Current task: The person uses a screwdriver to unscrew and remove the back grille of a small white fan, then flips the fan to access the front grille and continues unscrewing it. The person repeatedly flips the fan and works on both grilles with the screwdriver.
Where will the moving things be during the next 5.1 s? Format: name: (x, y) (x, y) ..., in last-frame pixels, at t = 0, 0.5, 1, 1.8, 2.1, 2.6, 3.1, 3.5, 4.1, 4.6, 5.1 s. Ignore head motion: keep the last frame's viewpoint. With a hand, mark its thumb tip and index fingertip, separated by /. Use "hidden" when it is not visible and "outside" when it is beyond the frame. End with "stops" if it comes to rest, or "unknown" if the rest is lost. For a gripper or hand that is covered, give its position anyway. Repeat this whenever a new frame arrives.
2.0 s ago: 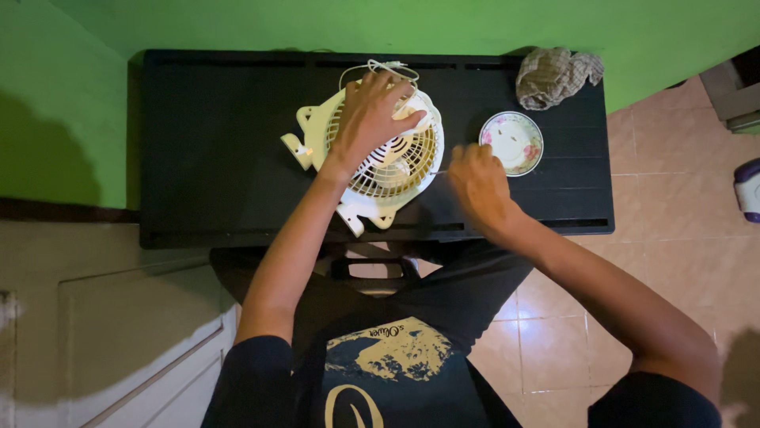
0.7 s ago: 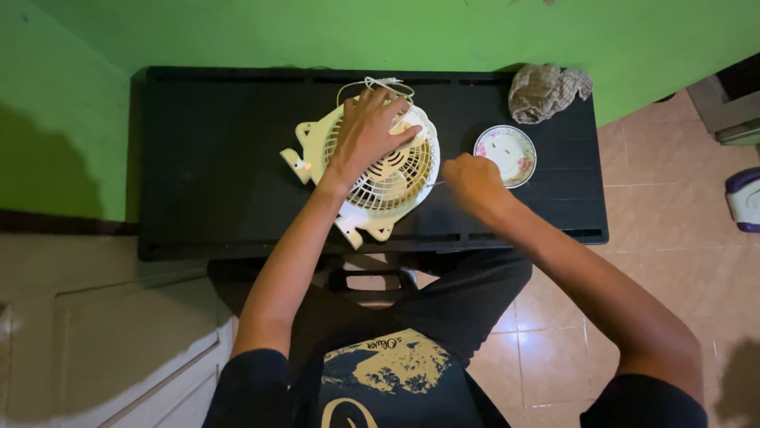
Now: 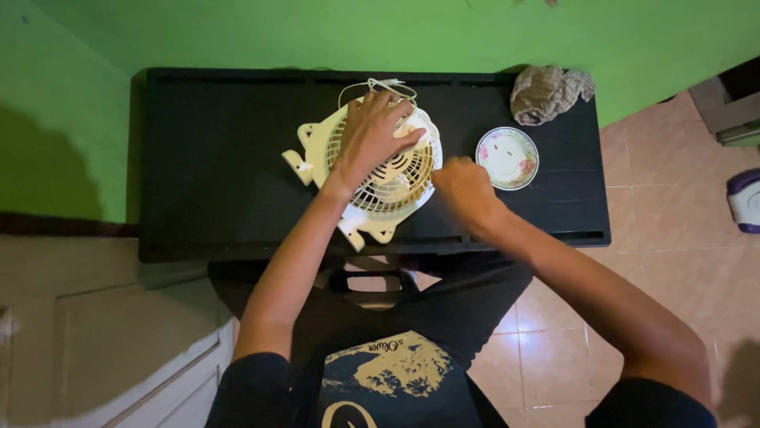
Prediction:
right hand: (449, 194)/(448, 188) (455, 191)/(450, 188) (458, 192)/(456, 191) (447, 189)/(450, 188) (449, 201)/(459, 194) (449, 191)/(454, 187) (449, 194)/(456, 189) (463, 183)/(462, 180) (461, 187)/(469, 184) (457, 192)/(454, 185) (448, 199)/(452, 198)

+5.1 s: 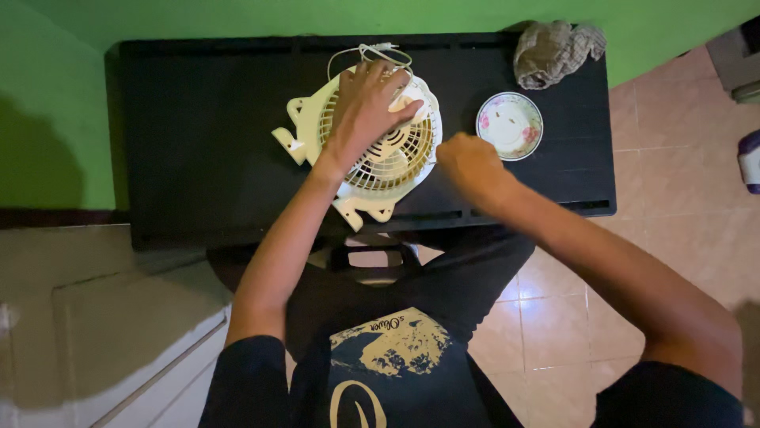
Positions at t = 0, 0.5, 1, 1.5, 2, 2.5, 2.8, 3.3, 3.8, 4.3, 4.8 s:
right hand: (450, 171)/(454, 170) (452, 167)/(449, 165) (455, 152)/(457, 150) (447, 172)/(451, 174) (441, 165)/(445, 163) (458, 175)/(455, 168) (446, 176)/(449, 176) (442, 167)/(443, 166) (457, 170)/(454, 167) (458, 168)/(459, 159) (450, 179)/(449, 176)

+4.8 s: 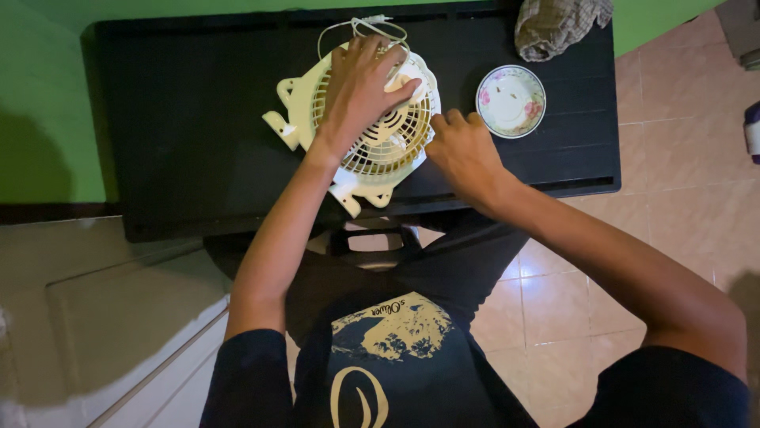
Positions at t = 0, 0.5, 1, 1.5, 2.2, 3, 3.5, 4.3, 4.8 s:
right hand: (449, 162)/(448, 160) (456, 147)/(456, 143) (443, 144)/(445, 143) (446, 146)/(449, 145) (432, 159)/(441, 150) (439, 149)/(444, 148) (441, 151)/(444, 148) (448, 144)/(448, 138) (442, 149)/(442, 147)

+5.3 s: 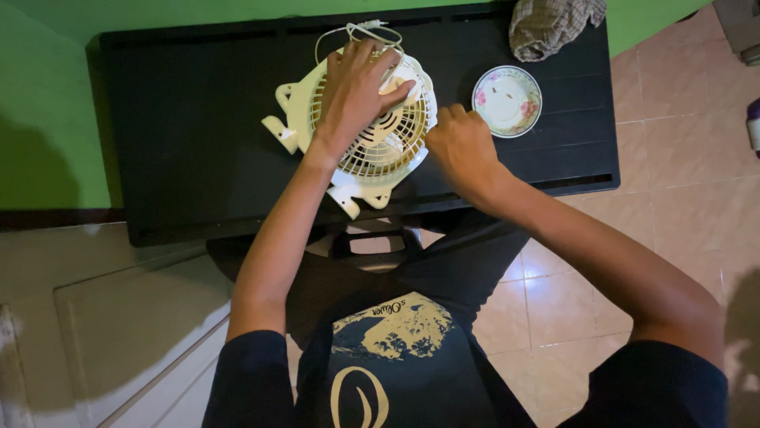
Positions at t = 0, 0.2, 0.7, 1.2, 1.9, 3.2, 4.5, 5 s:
left hand: (413, 86)/(393, 58) (414, 86)/(394, 57) (414, 85)/(395, 58) (414, 85)/(394, 59) (417, 84)/(396, 55) (423, 118)/(394, 53) stops

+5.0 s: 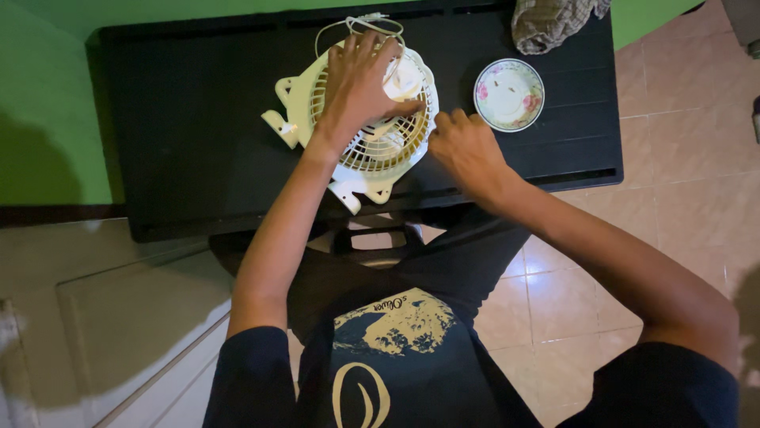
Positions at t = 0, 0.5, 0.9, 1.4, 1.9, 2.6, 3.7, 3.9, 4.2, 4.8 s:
small white, yellow and blue fan: (368, 117) (367, 117) (367, 117) (367, 118) (368, 118) (367, 118) (372, 120) (370, 116) (372, 116) (325, 51)
screwdriver with brown handle: (451, 139) (449, 140) (451, 139) (454, 140) (454, 140) (450, 140) (480, 141) (461, 133) stops
left hand: (423, 113)/(395, 48) (424, 115)/(395, 48) (426, 114)/(398, 43) (421, 115)/(395, 47) (424, 116)/(395, 47) (427, 114)/(394, 48) (413, 108)/(387, 51) (406, 96)/(381, 46) (395, 78)/(387, 54) (263, 71)/(262, 16)
right hand: (445, 151)/(445, 147) (443, 147)/(445, 144) (447, 151)/(446, 147) (456, 142)/(462, 141) (449, 137)/(455, 132) (442, 141)/(447, 137) (482, 152)/(480, 143) (468, 149)/(472, 132) (419, 151)/(419, 130) (352, 86)/(370, 12)

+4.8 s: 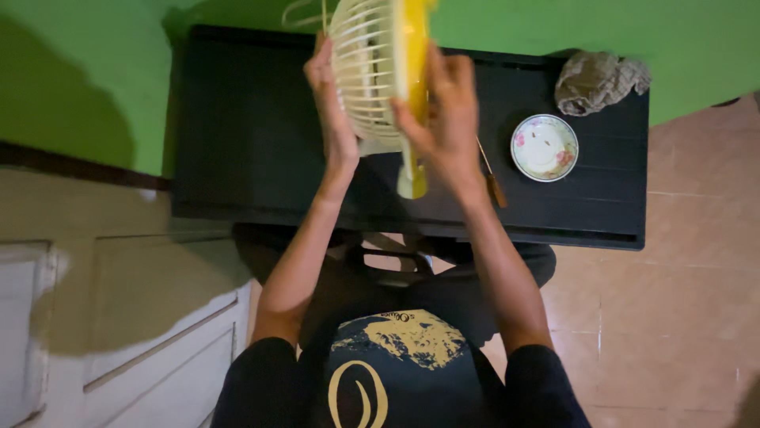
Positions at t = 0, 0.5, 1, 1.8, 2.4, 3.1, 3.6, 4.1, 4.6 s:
small white, yellow and blue fan: (382, 74) (386, 94) (381, 79) (378, 89) (383, 84) (398, 84) (394, 122) (390, 108) (402, 120)
small dark screw: hidden hidden hidden hidden (404, 158) (487, 145) (537, 137) stops
left hand: (325, 82)/(333, 36) (327, 119)/(345, 103) (323, 173)/(318, 163) (321, 141)/(329, 137) (404, 159)/(407, 160) (381, 159)/(398, 122) (394, 121)/(393, 89) (398, 34)/(387, 60) (402, 39)/(388, 73)
right hand: (401, 108)/(431, 47) (343, 147)/(328, 109) (362, 127)/(352, 82) (343, 134)/(338, 111) (413, 162)/(411, 156) (571, 131)/(573, 131) (481, 189)/(499, 169) (488, 186)/(490, 170) (491, 187)/(495, 170)

